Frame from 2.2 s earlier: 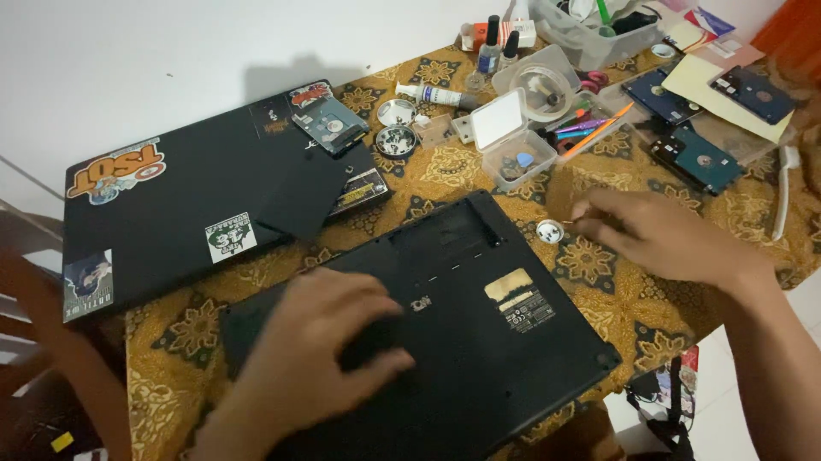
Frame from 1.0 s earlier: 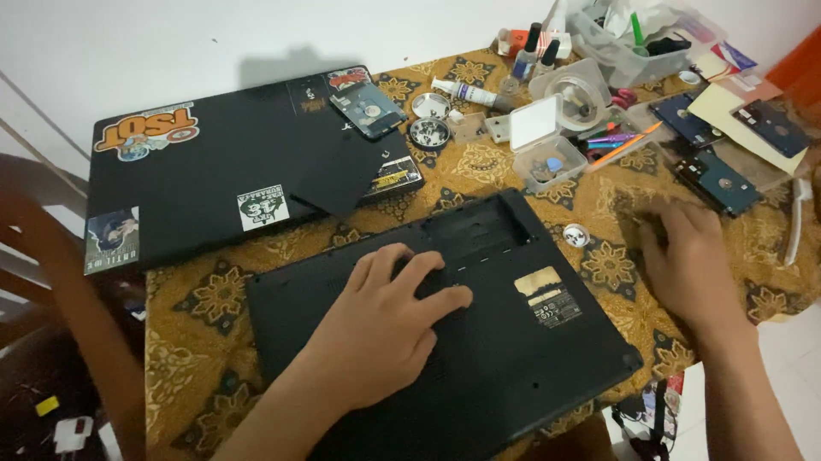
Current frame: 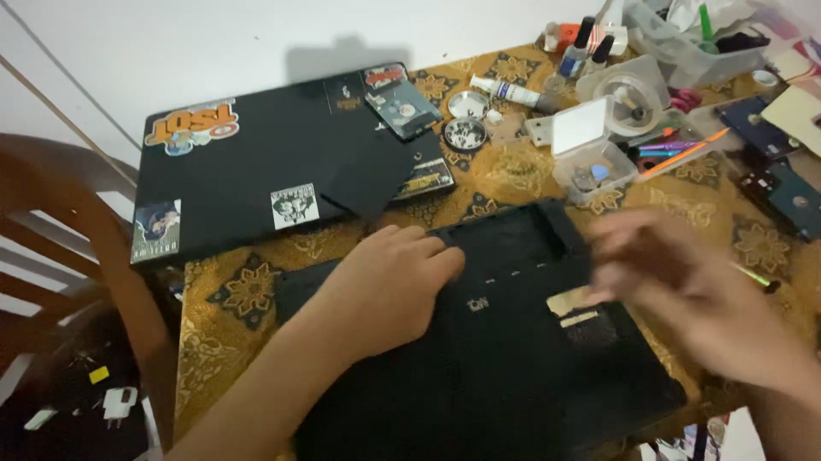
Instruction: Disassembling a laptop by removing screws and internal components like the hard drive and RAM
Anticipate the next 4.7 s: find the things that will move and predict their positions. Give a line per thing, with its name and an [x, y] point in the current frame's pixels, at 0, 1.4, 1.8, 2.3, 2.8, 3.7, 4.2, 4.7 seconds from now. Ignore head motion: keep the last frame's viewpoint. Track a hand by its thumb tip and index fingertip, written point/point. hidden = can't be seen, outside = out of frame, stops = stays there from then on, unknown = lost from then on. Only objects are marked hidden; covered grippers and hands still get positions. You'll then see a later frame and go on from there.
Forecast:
black laptop access panel: [391, 365] [401, 341] [397, 317] [416, 256] [282, 122] [229, 161] [248, 161] [248, 171]
left hand: [431, 281]/[448, 277] [397, 240]/[397, 249] [359, 219]/[375, 229] [276, 286]/[356, 216] [207, 180]/[240, 192] [195, 182]/[145, 179] [230, 189]/[173, 179] [459, 311]/[440, 290]
right hand: [611, 270]/[597, 234] [477, 285]/[451, 251] [488, 243]/[463, 217] [519, 199]/[488, 188] [515, 211]/[477, 176] [460, 315]/[441, 317] [458, 314]/[449, 310] [468, 384]/[478, 332]

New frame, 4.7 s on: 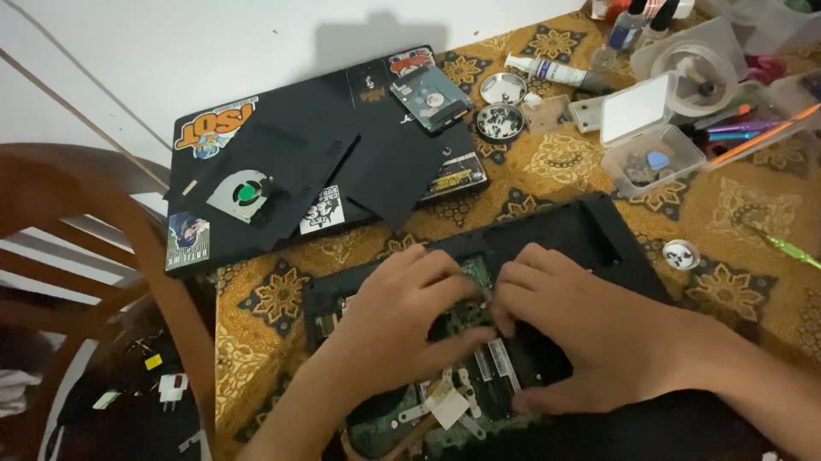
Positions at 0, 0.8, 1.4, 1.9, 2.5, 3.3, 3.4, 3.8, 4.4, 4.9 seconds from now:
RAM stick with white label: [508, 366] [508, 366] [508, 366] [509, 371] [510, 378] [498, 328] [496, 320] [383, 217] [353, 200] [357, 190]
left hand: [491, 327]/[469, 301] [487, 314]/[482, 291] [465, 323]/[474, 298] [479, 330]/[475, 299] [463, 321]/[472, 300] [476, 314]/[488, 274] [490, 317]/[486, 279] [382, 230]/[374, 208] [348, 208]/[329, 177] [360, 207]/[334, 171]
right hand: [501, 405]/[512, 349] [503, 415]/[507, 347] [505, 414]/[473, 337] outside/[514, 418] [495, 433]/[472, 364] [494, 384]/[484, 297] [495, 370]/[485, 283] [486, 402]/[487, 347] [489, 421]/[458, 344] [487, 423]/[460, 338]

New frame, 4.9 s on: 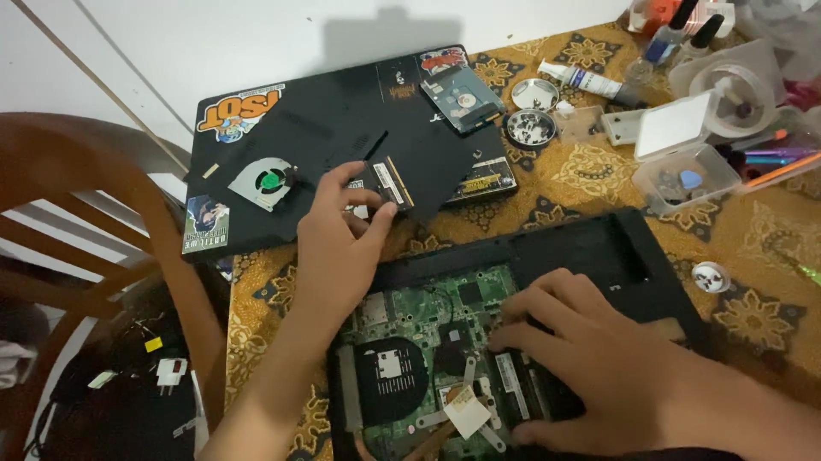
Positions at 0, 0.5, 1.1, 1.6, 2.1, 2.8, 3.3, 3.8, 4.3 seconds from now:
left hand: [390, 204]/[365, 165] [441, 255]/[435, 250] [500, 340]/[497, 332] [498, 342]/[500, 330] [499, 338]/[500, 330] [489, 328]/[499, 328] [497, 368]/[495, 338] [504, 366]/[487, 332] [503, 364]/[490, 331]
right hand: [509, 436]/[484, 346] [511, 431]/[493, 350] outside/[540, 441] outside/[538, 457] outside outside [530, 440]/[511, 359] [524, 440]/[504, 365] [527, 442]/[511, 361]

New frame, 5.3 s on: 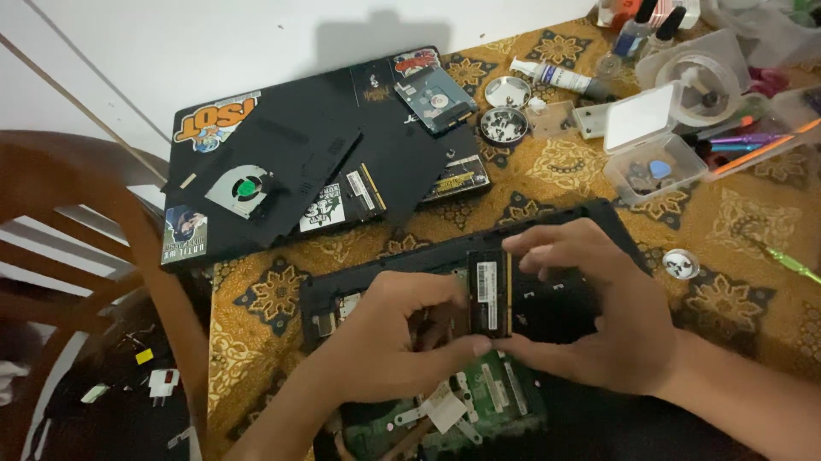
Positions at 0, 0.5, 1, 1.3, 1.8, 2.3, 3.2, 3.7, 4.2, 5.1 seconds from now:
RAM stick with white label: [489, 295] [494, 300] [360, 193] stops
left hand: [490, 337]/[461, 344] [480, 351]/[481, 238] [406, 211]/[357, 160] [401, 203]/[353, 151] [422, 241]/[398, 208] [454, 350]/[466, 314] [389, 300]/[432, 280] [407, 330]/[432, 323] [339, 271]/[385, 283] [334, 297]/[358, 261]
right hand: [504, 336]/[530, 256] [508, 355]/[540, 250] [490, 326]/[494, 246] [491, 329]/[489, 253] [485, 349]/[478, 313] [489, 340]/[486, 332] [491, 345]/[481, 329] [501, 363]/[465, 351] [498, 370]/[463, 351] [509, 379]/[465, 336]

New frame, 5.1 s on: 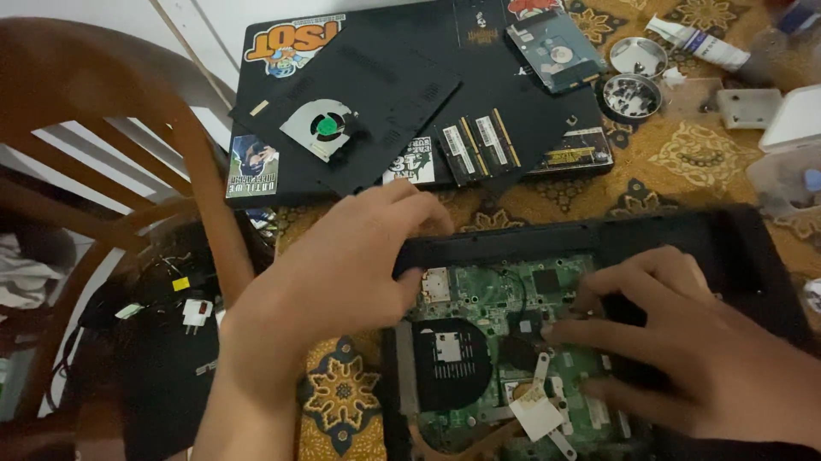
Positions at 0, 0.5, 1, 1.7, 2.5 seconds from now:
left hand: [421, 271]/[450, 234] [426, 285]/[450, 239] [419, 278]/[435, 222] [578, 357]/[573, 335] [596, 343]/[579, 334]
right hand: [590, 389]/[544, 333] [590, 385]/[547, 334] [598, 368]/[570, 305] [630, 302]/[619, 302] [647, 444]/outside

